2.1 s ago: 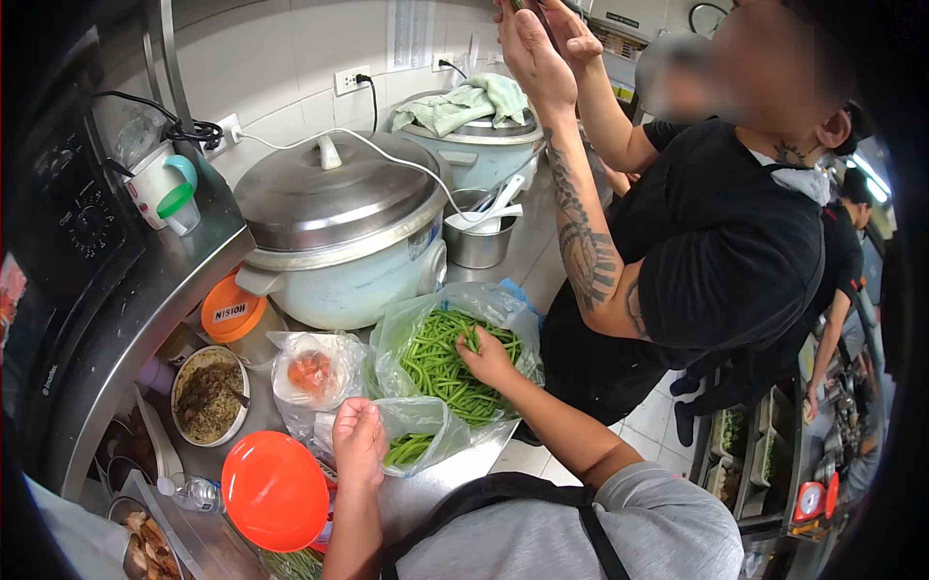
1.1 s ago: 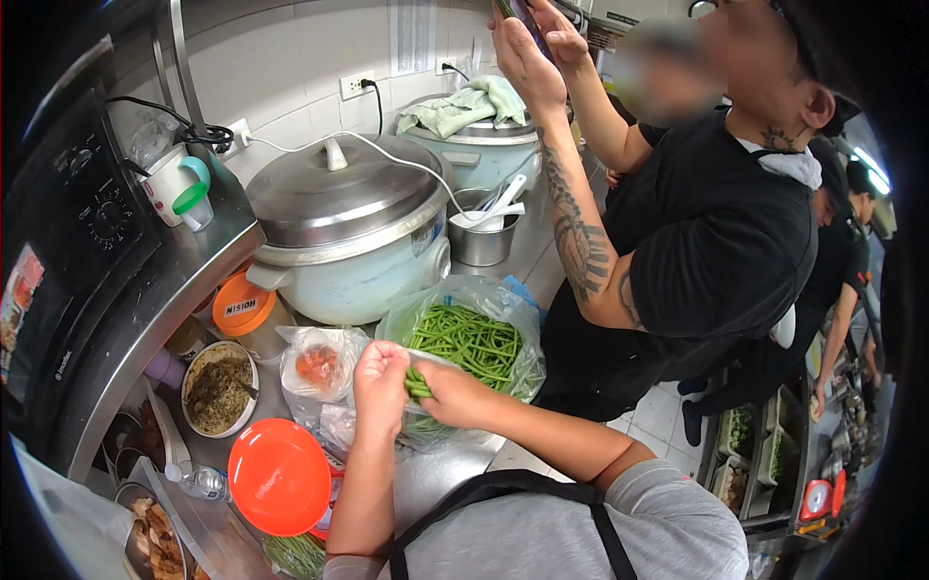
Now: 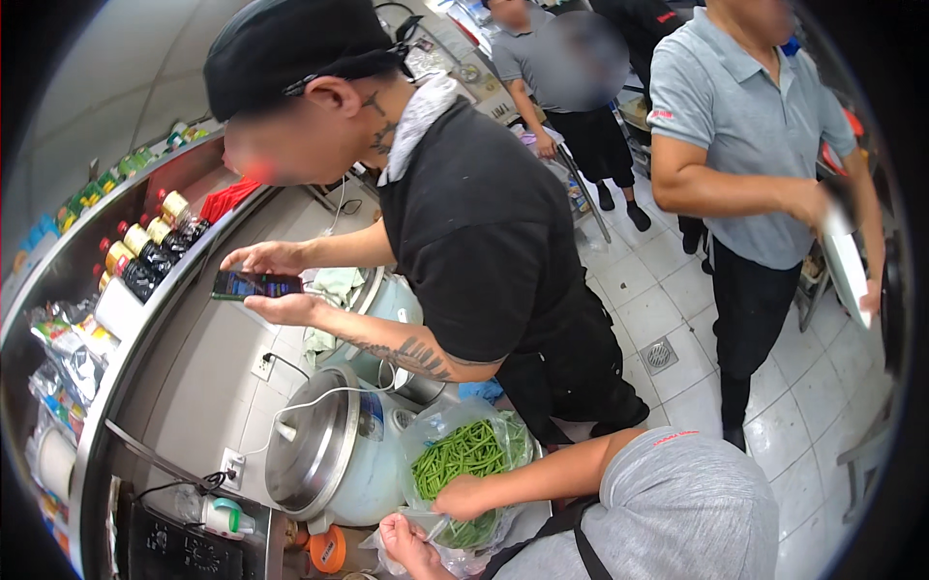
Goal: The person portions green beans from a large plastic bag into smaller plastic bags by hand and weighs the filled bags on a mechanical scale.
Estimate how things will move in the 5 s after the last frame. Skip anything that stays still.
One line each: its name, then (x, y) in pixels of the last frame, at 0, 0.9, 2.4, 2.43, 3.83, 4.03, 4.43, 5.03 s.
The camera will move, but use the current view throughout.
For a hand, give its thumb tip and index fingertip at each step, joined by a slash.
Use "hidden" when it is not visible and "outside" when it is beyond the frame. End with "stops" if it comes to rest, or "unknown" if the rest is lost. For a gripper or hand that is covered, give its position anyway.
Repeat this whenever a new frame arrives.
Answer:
small clear plastic bag of green beans: (459, 531) (453, 516) outside outside (408, 490) (471, 466) (478, 459) (495, 447)
left hand: (397, 516)/(398, 519) (417, 533)/(416, 528) outside outside (480, 550)/(465, 545) (480, 546)/(466, 544) (446, 540)/(451, 537) (449, 478)/(418, 480)
right hand: (456, 518)/(444, 512) (442, 510)/(425, 484) (363, 555)/(370, 559) (363, 566)/(371, 570) (412, 461)/(410, 462) (483, 459)/(485, 458) (506, 462)/(510, 459) (647, 436)/(647, 435)

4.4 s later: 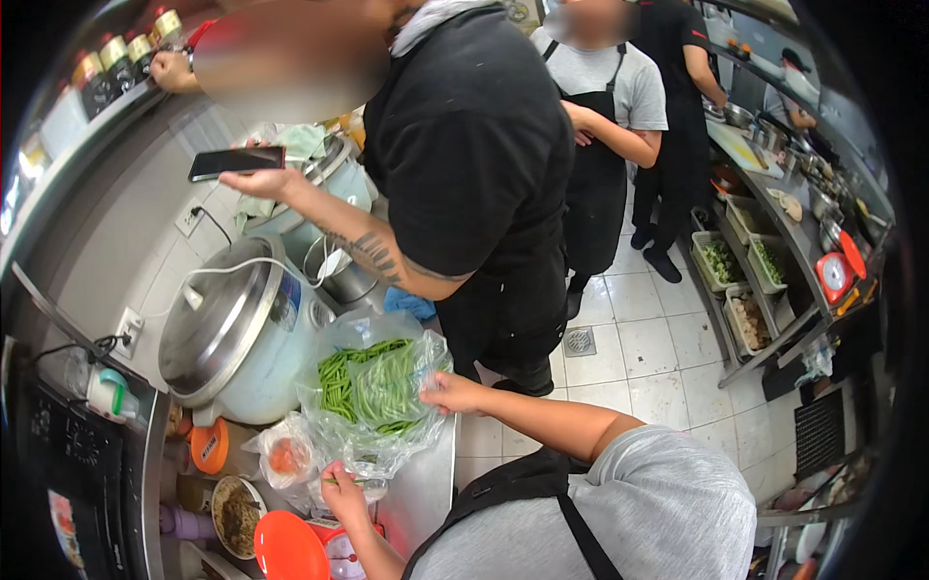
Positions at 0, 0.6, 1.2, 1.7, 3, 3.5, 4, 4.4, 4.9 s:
small clear plastic bag of green beans: (392, 384) (412, 381) stops
left hand: (336, 465)/(341, 463) (353, 396)/(320, 390) (613, 417)/(606, 404) (679, 369)/(685, 371) (751, 379)/(751, 385) (698, 381)/(691, 402) (690, 379)/(684, 399) (677, 354)/(676, 372) (629, 334)/(630, 340)
right hand: (419, 396)/(422, 393) (563, 415)/(560, 414) (633, 404)/(630, 404) (660, 381)/(656, 383) (818, 325)/(818, 303) (717, 381)/(702, 386) (713, 397)/(705, 414) (698, 346)/(685, 362) (685, 314)/(676, 331)

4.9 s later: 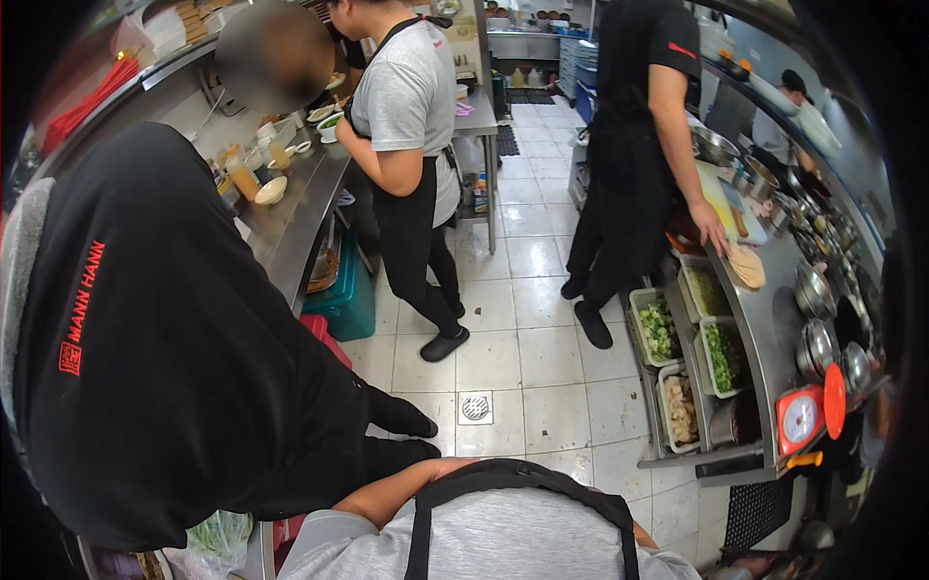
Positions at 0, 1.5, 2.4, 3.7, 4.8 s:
pack of clear plastic bags: (204, 570) (204, 570) (204, 570) (204, 570) (119, 510)
left hand: (480, 470)/(487, 469) (485, 406)/(490, 407) (481, 480)/(488, 474) outside outside/(247, 579)
right hand: (533, 490)/(524, 497) (627, 345)/(621, 349) (582, 269)/(573, 274) unknown

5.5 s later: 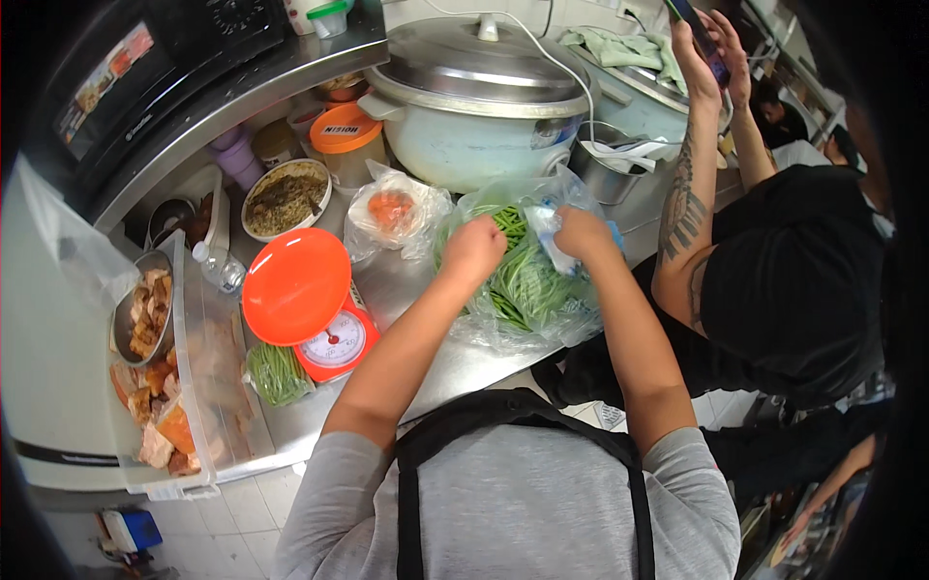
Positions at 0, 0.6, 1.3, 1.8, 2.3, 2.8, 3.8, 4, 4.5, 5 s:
black pouch with strap and cable: hidden hidden hidden hidden hidden hidden hidden (482, 576) outside outside
left hand: (494, 240)/(489, 241) (471, 395)/(478, 387) (437, 452)/(442, 448) (471, 479)/(471, 473) (521, 491)/(518, 490) (510, 477)/(504, 478) (482, 544)/(475, 553) (477, 547)/(467, 555) outside/(485, 576) outside/(599, 579)
right hand: (564, 236)/(561, 219) (541, 309)/(537, 258) (465, 462)/(466, 453) (545, 505)/(547, 491) (607, 546)/(608, 537) (618, 551)/(616, 547) (629, 544)/(628, 543) (628, 559)/(627, 559) (624, 578)/(617, 569) (632, 535)/(635, 505)

